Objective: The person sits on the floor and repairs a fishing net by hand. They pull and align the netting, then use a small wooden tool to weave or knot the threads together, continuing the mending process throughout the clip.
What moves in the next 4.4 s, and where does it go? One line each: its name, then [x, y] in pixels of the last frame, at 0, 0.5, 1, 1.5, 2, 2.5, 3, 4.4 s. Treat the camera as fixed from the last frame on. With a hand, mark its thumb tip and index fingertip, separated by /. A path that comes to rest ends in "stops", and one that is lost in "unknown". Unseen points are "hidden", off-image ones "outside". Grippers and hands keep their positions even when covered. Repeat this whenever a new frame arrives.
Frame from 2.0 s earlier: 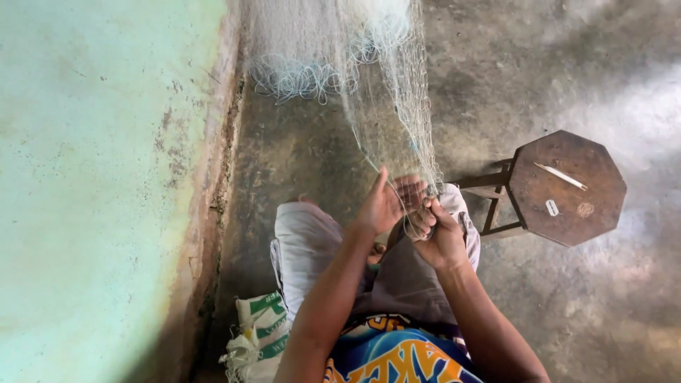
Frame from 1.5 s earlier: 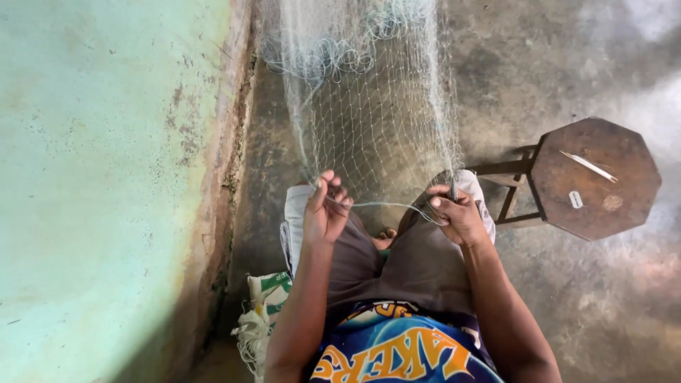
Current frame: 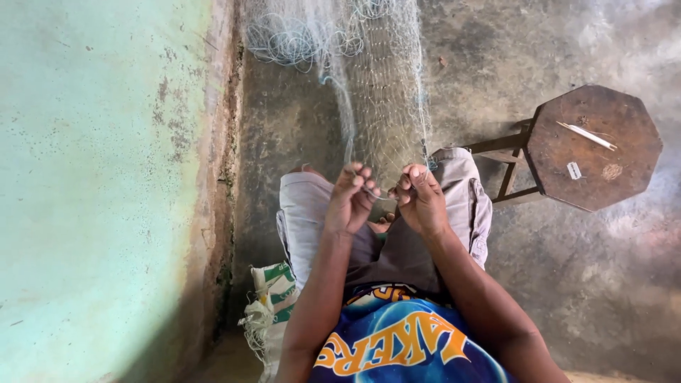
white fishing net with blue cord: [367, 74] [363, 67] [350, 67] [357, 55] [330, 26] [335, 34] [310, 47] [305, 76]
small razor blade: [574, 170] [574, 170] [574, 170] [574, 170] [574, 170] [552, 176] [516, 145] [353, 166]
left hand: [358, 179]/[358, 166] [364, 169]/[358, 169] [360, 178]/[347, 181] [358, 175]/[347, 182] [293, 183]/[283, 185] [304, 183]/[296, 186] [329, 180]/[312, 189] [349, 177]/[332, 182]
right hand: [415, 171]/[406, 170] [409, 172]/[401, 171] [402, 169]/[392, 170] [398, 171]/[393, 169] [557, 174]/[584, 167] [542, 190]/[558, 180] [514, 155]/[513, 158] [356, 172]/[357, 171]

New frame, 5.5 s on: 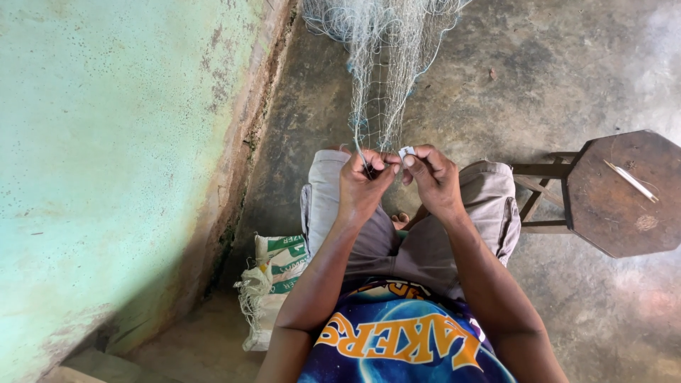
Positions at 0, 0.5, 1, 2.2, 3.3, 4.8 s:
small razor blade: [406, 154] [405, 157] [403, 174] hidden [404, 160] [400, 165]
left hand: [402, 167]/[384, 169] [398, 169]/[380, 171] [382, 168]/[368, 170] [387, 168]/[367, 164] [396, 166]/[374, 171] [395, 170]/[379, 173]
right hand: [408, 158]/[405, 164] [405, 160]/[402, 166] [408, 177]/[407, 179] [447, 164]/[439, 165] [403, 167]/[405, 160] [400, 166]/[402, 165]

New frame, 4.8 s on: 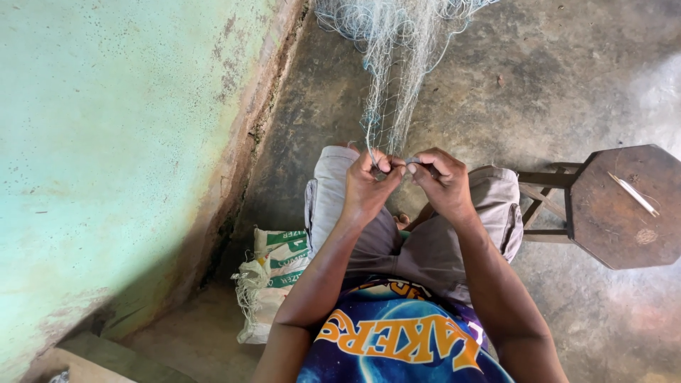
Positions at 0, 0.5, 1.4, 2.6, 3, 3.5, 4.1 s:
white fishing net with blue cord: [402, 59] [400, 58] [398, 59] [401, 57] [400, 38] [447, 13] outside
small razor blade: [411, 164] [413, 155] [405, 162] [419, 158] [493, 154] [548, 184] [595, 209]
left hand: [405, 169]/[389, 172] [398, 166]/[385, 167] [400, 167]/[383, 168] [398, 170]/[382, 170] [392, 166]/[377, 166] [371, 163]/[361, 160] [349, 172]/[354, 162]
right hand: [410, 166]/[413, 164] [412, 164]/[414, 155] [408, 168]/[409, 162] [421, 164]/[422, 157] [497, 161]/[499, 155] [613, 214]/[616, 215] [640, 195]/[637, 187]

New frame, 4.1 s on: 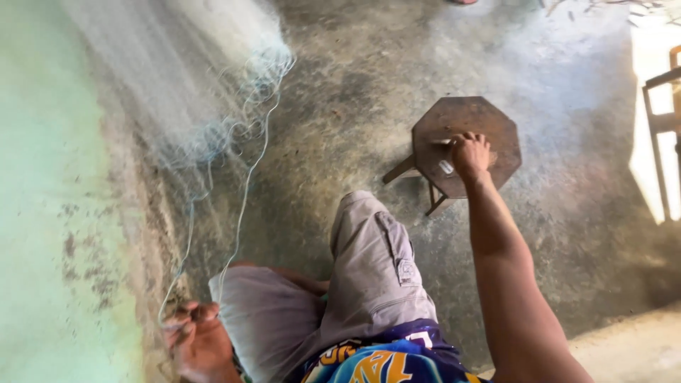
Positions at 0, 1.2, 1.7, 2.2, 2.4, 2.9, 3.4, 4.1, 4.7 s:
white fishing net with blue cord: [208, 101] [159, 183] [165, 143] [183, 136] [178, 182] [139, 240] [135, 257] [126, 258] [138, 243]
wooden netting needle with white thread: [455, 141] [319, 302] [314, 343] [296, 361] [290, 346] [247, 341] [219, 359] [224, 343] [187, 338]
left hand: [191, 325]/[186, 317] [212, 361]/[201, 352] [183, 371]/[170, 361] outside outside [191, 372]/[176, 361] [192, 364]/[180, 355] [197, 360]/[182, 355] [214, 340]/[199, 333]
right hand: [456, 143]/[452, 138] [324, 301]/[324, 301] [318, 342]/[318, 339] [304, 361]/[300, 356] [301, 344]/[292, 339] [261, 337]/[256, 329] [239, 359]/[235, 349] [236, 346]/[231, 338] [200, 333]/[195, 321]

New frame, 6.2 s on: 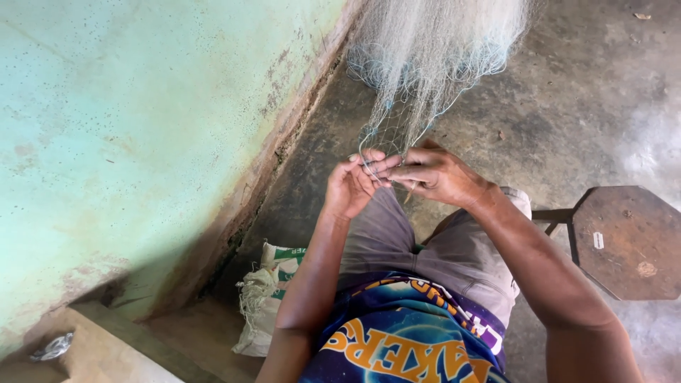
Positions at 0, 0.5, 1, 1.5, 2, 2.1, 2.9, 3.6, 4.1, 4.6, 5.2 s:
white fishing net with blue cord: [426, 59] [422, 56] [420, 56] [417, 60] [420, 63] [422, 63] [425, 64] [421, 64] [423, 63] [420, 72] [414, 75]
wooden netting needle with white thread: hidden [428, 168] [438, 165] [448, 162] [441, 177] [440, 176] [430, 163] [419, 148] [423, 141] [440, 158] [504, 129]
left hand: [355, 157]/[384, 152] [379, 174]/[376, 154] [380, 168]/[378, 159] [379, 166]/[378, 157] [371, 164]/[372, 156] [371, 163]/[373, 156] [377, 165]/[378, 159] [375, 167]/[377, 165] [377, 169]/[379, 166] [379, 166]/[380, 164] [371, 167]/[369, 166]
right hand: [397, 177]/[383, 174] [395, 168]/[395, 161] [395, 168]/[396, 161] [408, 158]/[412, 151] [442, 182]/[437, 184] [410, 207]/[400, 203] [432, 162]/[428, 146] [413, 158]/[419, 138] [418, 150]/[420, 144] [445, 155]/[442, 146] [508, 123]/[500, 117]

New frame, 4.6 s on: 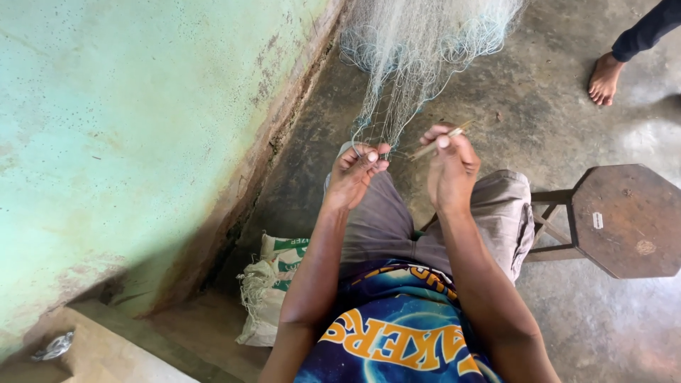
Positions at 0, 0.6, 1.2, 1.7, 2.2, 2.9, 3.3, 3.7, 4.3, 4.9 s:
white fishing net with blue cord: [415, 53] [409, 56] [402, 59] [404, 56] [404, 48] [402, 47] [412, 50] [427, 49] [437, 39] [424, 38]
wooden netting needle with white thread: [438, 143] [504, 109] [529, 109] [515, 105] [511, 83] [482, 50] [331, 179] [304, 232] [311, 208] hidden
left hand: [375, 153]/[376, 151] [367, 155]/[365, 154] [367, 157]/[366, 158] [367, 156]/[364, 157] [370, 156]/[361, 159] [357, 150]/[354, 154] [363, 153]/[369, 154] [383, 171]/[380, 158] [359, 168]/[373, 169] [354, 146]/[360, 141]
right hand: [443, 139]/[440, 130] [509, 103]/[499, 98] [530, 99]/[518, 99] [527, 87]/[512, 89] [517, 69]/[509, 71] [486, 36]/[474, 34] [338, 182]/[337, 175] [307, 232]/[317, 234] [317, 211]/[326, 211] [397, 193]/[392, 190]

